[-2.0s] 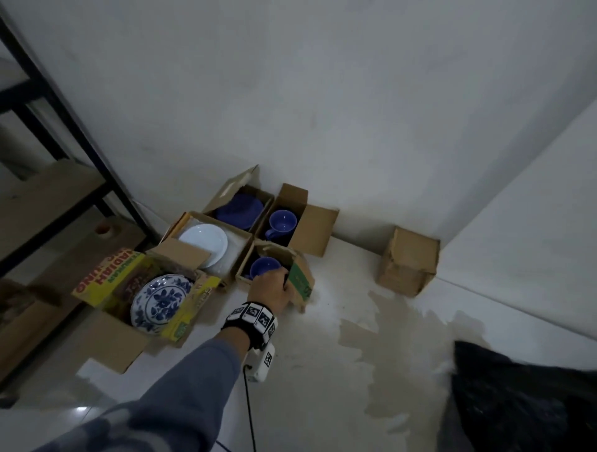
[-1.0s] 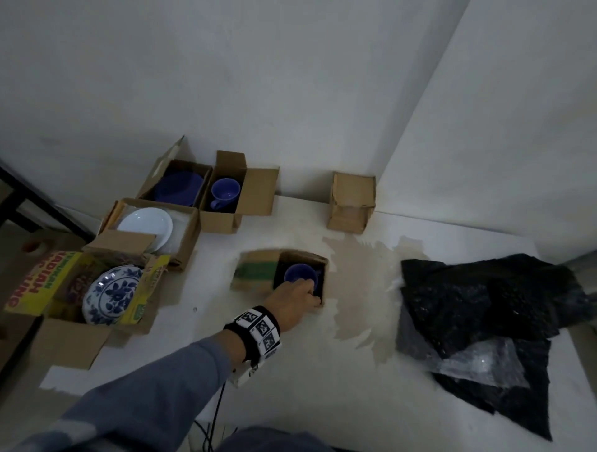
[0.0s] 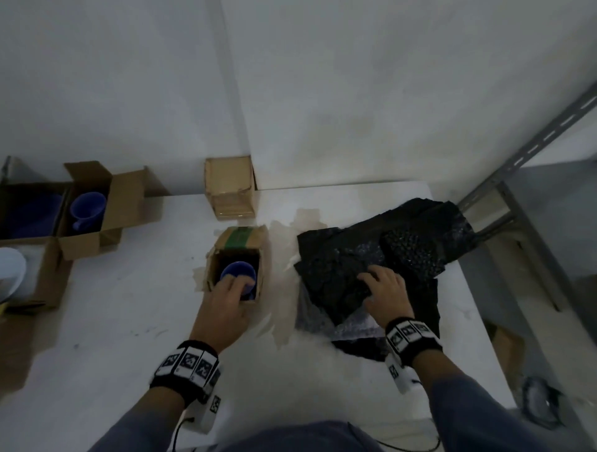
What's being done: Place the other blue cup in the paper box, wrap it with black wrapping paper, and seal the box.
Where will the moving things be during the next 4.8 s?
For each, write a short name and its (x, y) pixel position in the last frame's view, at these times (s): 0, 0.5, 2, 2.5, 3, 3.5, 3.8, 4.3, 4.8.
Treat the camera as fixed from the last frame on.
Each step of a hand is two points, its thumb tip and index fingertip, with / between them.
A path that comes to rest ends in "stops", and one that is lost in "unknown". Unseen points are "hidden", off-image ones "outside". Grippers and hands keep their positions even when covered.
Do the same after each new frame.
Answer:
small cardboard box with green tape: (235, 270) (181, 216) stops
narrow black wrapping sheet: (359, 270) (343, 260) (277, 280) (237, 295) (239, 273) (247, 273) (247, 282) (248, 293) (247, 300)
left hand: (245, 312)/(251, 290) (329, 314)/(331, 288) (264, 293)/(262, 275) (208, 313)/(194, 311) (216, 293)/(228, 257) (222, 291)/(229, 258) (228, 286)/(234, 260) (229, 289)/(237, 262) (234, 290)/(241, 262)
right hand: (369, 303)/(361, 283) (365, 271)/(366, 258) (291, 248)/(293, 236) (250, 234)/(251, 211) (234, 249)/(229, 231) (248, 284)/(244, 259) (245, 286)/(242, 258) (241, 291)/(245, 262) (237, 282)/(242, 266)

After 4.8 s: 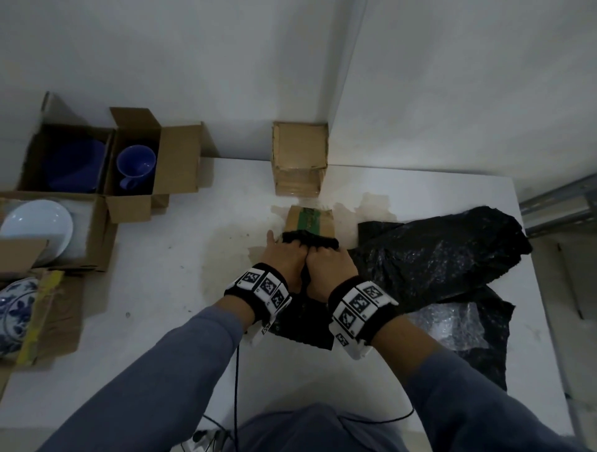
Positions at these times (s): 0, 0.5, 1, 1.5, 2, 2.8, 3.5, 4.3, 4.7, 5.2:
small cardboard box with green tape: (307, 233) (307, 233) (307, 233) (307, 233) (314, 241) (310, 301) (291, 320) (293, 312) (292, 311) (292, 317)
narrow black wrapping sheet: (304, 289) (306, 290) (306, 290) (308, 288) (306, 284) (266, 280) (284, 257) (283, 247) stops
left hand: (300, 283)/(306, 250) (302, 275)/(306, 254) (303, 274)/(307, 248) (307, 272)/(307, 243) (289, 274)/(308, 261) (286, 313)/(299, 317) (277, 316)/(282, 312) (284, 283)/(282, 268) (294, 299)/(281, 267) (309, 299)/(285, 258)
right hand: (307, 276)/(311, 257) (313, 280)/(313, 259) (316, 285)/(313, 257) (313, 286)/(311, 244) (325, 270)/(316, 264) (323, 290)/(313, 274) (316, 313)/(314, 307) (298, 285)/(297, 279) (305, 288)/(306, 290) (308, 298)/(304, 281)

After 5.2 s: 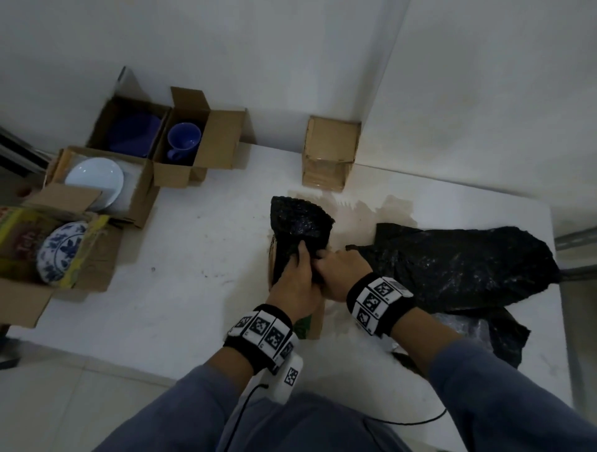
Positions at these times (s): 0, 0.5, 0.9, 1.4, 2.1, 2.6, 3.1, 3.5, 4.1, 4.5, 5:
narrow black wrapping sheet: (299, 231) (300, 230) (298, 228) (299, 231) (302, 249) (304, 249) (303, 259) (302, 260) stops
left hand: (316, 280)/(300, 238) (316, 278)/(286, 241) (310, 262)/(286, 248) (297, 264)/(299, 257) (292, 254)/(290, 253) (294, 253)/(291, 254) (293, 251)/(294, 246) (292, 249)/(296, 248) (294, 250)/(297, 248) (298, 249)/(292, 255) (297, 255)/(293, 257)
right hand: (315, 279)/(314, 264) (317, 280)/(318, 268) (310, 287)/(312, 260) (320, 278)/(314, 252) (314, 270)/(313, 258) (314, 272)/(314, 263) (311, 276)/(310, 249) stops

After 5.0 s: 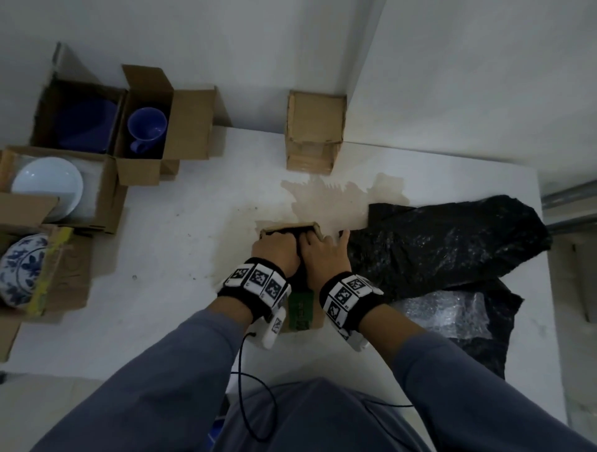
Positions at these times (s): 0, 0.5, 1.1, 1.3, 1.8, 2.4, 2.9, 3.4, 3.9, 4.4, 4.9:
small cardboard box with green tape: (297, 272) (295, 273) (293, 270) (287, 267) (291, 267) (289, 268) (287, 263) (291, 259) (269, 269) (265, 265) (267, 263)
narrow black wrapping sheet: (298, 256) (296, 256) (288, 261) (284, 264) (285, 264) (285, 266) (281, 261) (283, 263) (262, 292) hidden hidden
left hand: (291, 248)/(287, 251) (291, 254)/(289, 240) (269, 250)/(265, 236) (266, 265)/(251, 257) (260, 264)/(252, 258) (263, 273)/(251, 263) (281, 291)/(264, 228) (288, 300)/(266, 236) (232, 250)/(242, 246) (239, 286)/(236, 275) (248, 283)/(237, 275)
right hand: (307, 269)/(304, 236) (302, 267)/(297, 231) (304, 280)/(299, 242) (297, 274)/(286, 249) (298, 287)/(293, 270) (284, 294)/(298, 281) (304, 294)/(301, 274) (341, 237)/(364, 241) (279, 291)/(285, 273) (253, 285)/(273, 244) (250, 283)/(275, 238)

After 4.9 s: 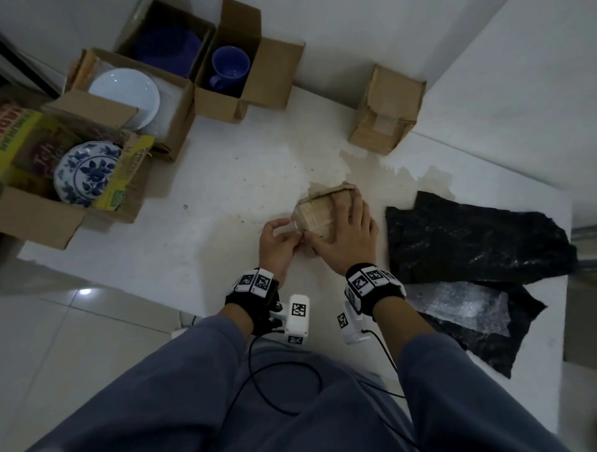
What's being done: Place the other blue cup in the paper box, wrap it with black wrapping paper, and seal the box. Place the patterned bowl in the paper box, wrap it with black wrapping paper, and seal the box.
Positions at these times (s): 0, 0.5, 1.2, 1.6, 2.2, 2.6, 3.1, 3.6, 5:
small cardboard box with green tape: (326, 218) (326, 217) (327, 217) (325, 217) (333, 209) (320, 176) (331, 106) (339, 89) (339, 87)
left hand: (301, 233)/(291, 224) (304, 232)/(312, 227) (320, 232)/(315, 232) (321, 230)/(304, 223) (309, 257)/(321, 213) (300, 204)/(316, 169) (301, 130)/(330, 95) (317, 116)/(344, 77) unknown
right hand: (309, 232)/(338, 196) (311, 230)/(339, 197) (307, 245)/(338, 199) (306, 248)/(337, 200) (337, 248)/(337, 208) (331, 214)/(325, 181) (340, 231)/(345, 213) (337, 222)/(345, 210) unknown

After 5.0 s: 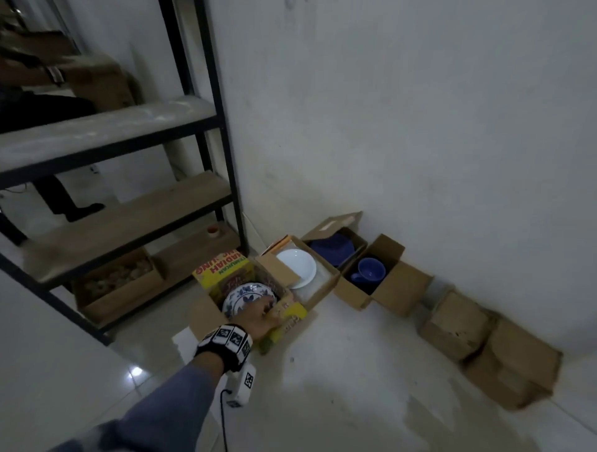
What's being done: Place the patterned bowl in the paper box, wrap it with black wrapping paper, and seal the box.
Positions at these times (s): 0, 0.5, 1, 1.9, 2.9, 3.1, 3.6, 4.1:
yellow printed cardboard box: hidden hidden hidden (456, 442) outside stops
blue and white patterned bowl: hidden hidden hidden (451, 443) outside stops
wide black wrapping sheet: outside outside outside outside outside outside (532, 422) (440, 417)

